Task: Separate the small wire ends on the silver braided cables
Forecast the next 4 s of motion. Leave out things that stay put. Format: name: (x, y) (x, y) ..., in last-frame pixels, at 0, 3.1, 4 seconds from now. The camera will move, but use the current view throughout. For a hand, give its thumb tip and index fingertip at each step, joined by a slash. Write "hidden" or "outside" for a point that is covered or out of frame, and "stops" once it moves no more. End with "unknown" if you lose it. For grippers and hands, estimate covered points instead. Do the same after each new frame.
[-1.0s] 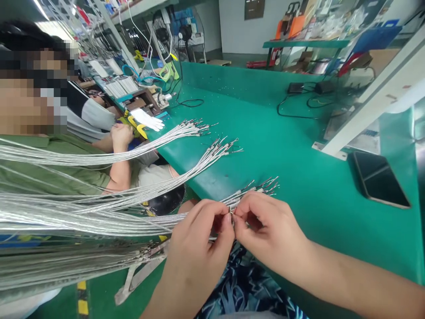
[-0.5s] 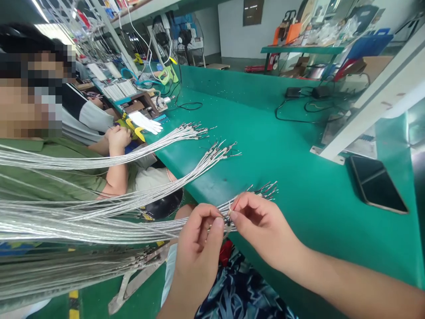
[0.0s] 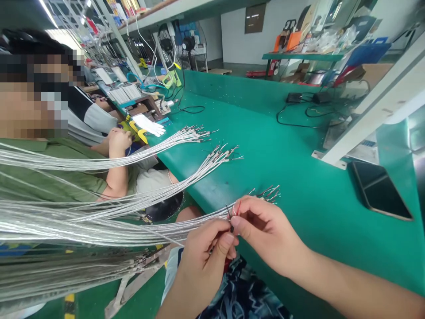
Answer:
silver braided cable: (230, 226) (216, 240) (228, 248)
left hand: (233, 233)/(239, 241) (222, 245)/(227, 255) (225, 250)/(230, 272)
right hand: (231, 222)/(234, 228) (228, 234)/(228, 242) (233, 234)/(239, 251)

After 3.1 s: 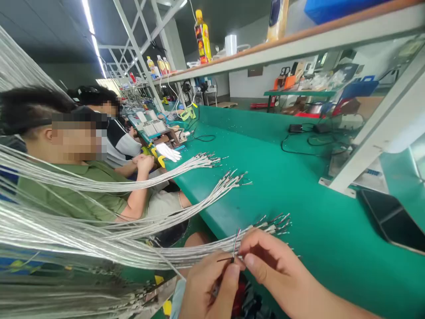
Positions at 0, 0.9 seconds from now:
silver braided cable: (233, 260) (244, 268)
left hand: (239, 265)/(243, 278) (241, 272)/(246, 295)
right hand: (245, 252)/(244, 261) (248, 254)/(255, 270)

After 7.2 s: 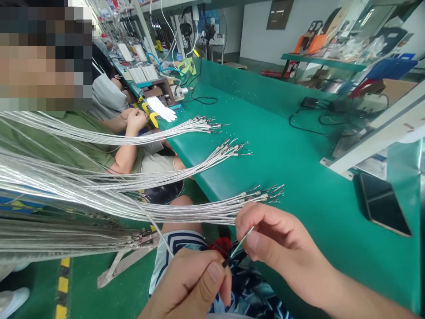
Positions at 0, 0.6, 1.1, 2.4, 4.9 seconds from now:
silver braided cable: (226, 262) (232, 256) (240, 269) (241, 248) hidden
left hand: (224, 258)/(227, 302) (230, 253)/(229, 302) (239, 271)/(230, 309) (239, 254)/(226, 286) unknown
right hand: (245, 231)/(243, 239) (251, 227)/(250, 234) (260, 242)/(261, 244) (257, 241)/(251, 236) (227, 235)/(222, 201)

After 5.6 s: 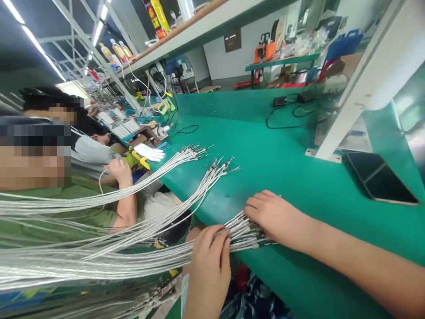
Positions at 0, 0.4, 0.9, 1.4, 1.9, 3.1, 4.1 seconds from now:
silver braided cable: hidden hidden (235, 223) (239, 248) (236, 245) (244, 248) (240, 247)
left hand: (224, 241)/(228, 231) (240, 221)/(247, 219) (223, 230)/(229, 233) (240, 245)/(235, 239) (240, 250)/(242, 251) (245, 253)/(248, 261) (239, 252)/(241, 240)
right hand: (258, 221)/(253, 222) (267, 186)/(262, 189) (271, 185)/(252, 191) (240, 249)/(249, 255) (239, 238)/(240, 250) (245, 244)/(253, 247) (245, 244)/(249, 254)

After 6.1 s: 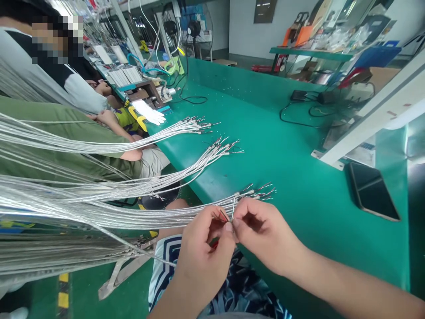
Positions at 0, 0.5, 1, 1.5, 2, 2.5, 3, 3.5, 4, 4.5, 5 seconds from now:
silver braided cable: (232, 226) (235, 220) (236, 217) (236, 219) (234, 217) (225, 214) (231, 217) (235, 218) (228, 226) (220, 239) (225, 237)
left hand: (227, 221)/(231, 225) (226, 218)/(232, 226) (235, 215)/(230, 224) (229, 210)/(225, 215) (235, 221)/(239, 220) (226, 215)/(231, 231) (232, 221)/(235, 236) (231, 220)/(229, 248) (225, 225)/(223, 252) (219, 237)/(212, 263) (224, 238)/(220, 262)
right hand: (235, 225)/(241, 231) (242, 222)/(244, 229) (239, 224)/(244, 228) (244, 221)/(248, 227) (239, 211)/(240, 219) (241, 205)/(244, 211) (239, 219)/(232, 218) (248, 222)/(240, 228) (256, 218)/(249, 228) (262, 229)/(256, 243) (243, 223)/(240, 221)

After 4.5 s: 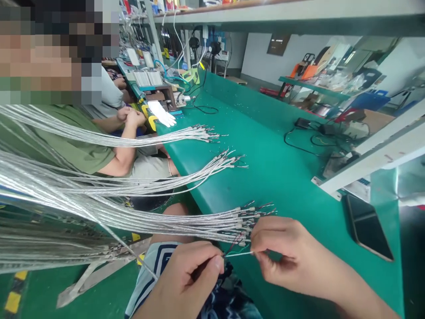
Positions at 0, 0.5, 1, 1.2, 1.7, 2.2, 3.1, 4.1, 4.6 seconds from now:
silver braided cable: (223, 255) (231, 254) (234, 247) (233, 242) (238, 240) (241, 243) (237, 264) (245, 267) (230, 252)
left hand: (222, 252)/(212, 280) (228, 255)/(221, 281) (232, 245)/(230, 266) (232, 244)/(232, 265) (236, 246)/(239, 265) (236, 251)/(242, 267) (230, 262)/(222, 293) (245, 260)/(249, 295) (233, 252)/(242, 271)
right hand: (266, 250)/(262, 264) (251, 242)/(249, 239) (258, 246)/(259, 248) (257, 248)/(249, 249) (253, 251)/(244, 245) (251, 253)/(250, 253) (268, 247)/(280, 268) (260, 246)/(258, 260) (279, 209)/(278, 212)

